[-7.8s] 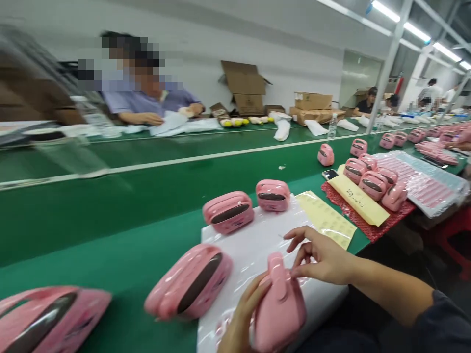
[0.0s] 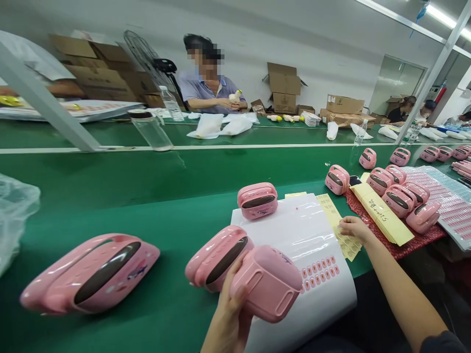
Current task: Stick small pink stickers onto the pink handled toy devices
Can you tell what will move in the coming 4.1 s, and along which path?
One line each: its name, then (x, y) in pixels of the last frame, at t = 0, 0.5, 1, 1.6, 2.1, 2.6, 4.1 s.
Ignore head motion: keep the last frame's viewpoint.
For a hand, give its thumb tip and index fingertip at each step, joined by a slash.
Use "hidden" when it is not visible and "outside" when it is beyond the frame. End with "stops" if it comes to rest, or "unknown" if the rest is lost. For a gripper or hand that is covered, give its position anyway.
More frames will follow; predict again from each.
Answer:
pink handled toy device: (266, 282) (279, 275) (275, 276) (209, 310) outside (188, 339) outside
left hand: (245, 274)/(247, 250) (263, 261)/(259, 246) (260, 263)/(254, 247) (138, 319)/(191, 271) unknown
right hand: (335, 224)/(343, 227) (285, 271)/(296, 269) (283, 272)/(289, 270) (298, 281)/(296, 274) outside (236, 323)/(259, 268) outside/(215, 347)

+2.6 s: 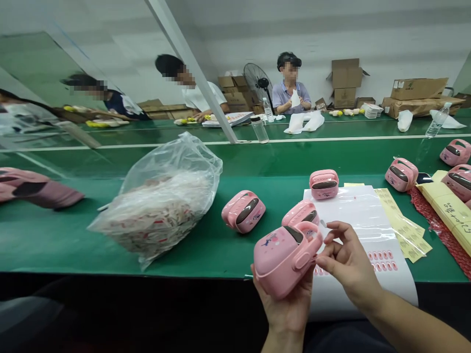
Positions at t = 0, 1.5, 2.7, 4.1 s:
pink handled toy device: (286, 258) (226, 273) (318, 281) (324, 284)
left hand: (255, 261)/(280, 238) (205, 277)/(212, 245) (314, 317)/(307, 256) (330, 321)/(316, 258)
right hand: (318, 257)/(330, 228) (310, 290)/(296, 272) (330, 262)/(328, 231) (333, 261)/(328, 245)

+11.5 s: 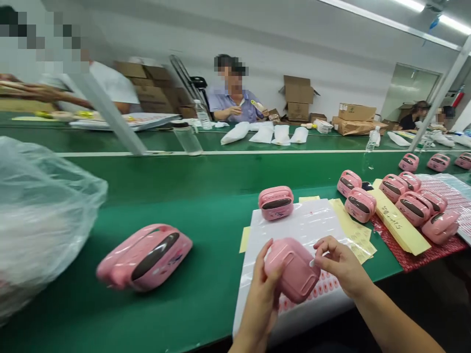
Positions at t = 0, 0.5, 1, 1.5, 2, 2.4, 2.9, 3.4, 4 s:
pink handled toy device: (291, 269) (291, 271) (286, 269) (283, 269) (283, 273) (279, 276) (283, 283) (280, 290) (276, 292)
left hand: (280, 255)/(271, 240) (283, 255)/(274, 243) (262, 253)/(272, 245) (285, 276)/(272, 256) (287, 279)/(273, 260) (272, 283)/(266, 256) (258, 278)/(264, 258) (255, 284)/(277, 260) (251, 282)/(277, 259)
right hand: (313, 258)/(318, 260) (303, 266)/(308, 270) (342, 251)/(338, 248) (355, 286)/(345, 272) (354, 288)/(342, 279) (354, 287)/(341, 275) (356, 284)/(349, 277) (331, 273)/(332, 268) (318, 281)/(323, 253)

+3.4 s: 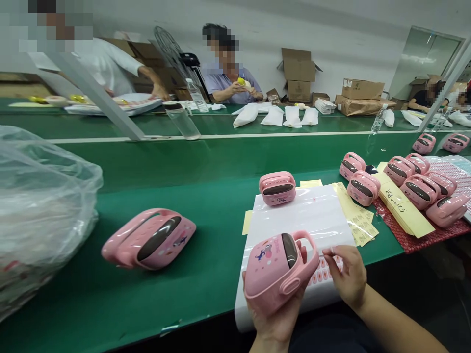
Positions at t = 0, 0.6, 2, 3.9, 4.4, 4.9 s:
pink handled toy device: (280, 271) (275, 272) (284, 256) hidden hidden (272, 303)
right hand: (330, 257)/(331, 252) (317, 264)/(322, 237) (300, 261)/(314, 241) (324, 279)/(305, 268) (324, 287)/(313, 266) (350, 280)/(345, 268)

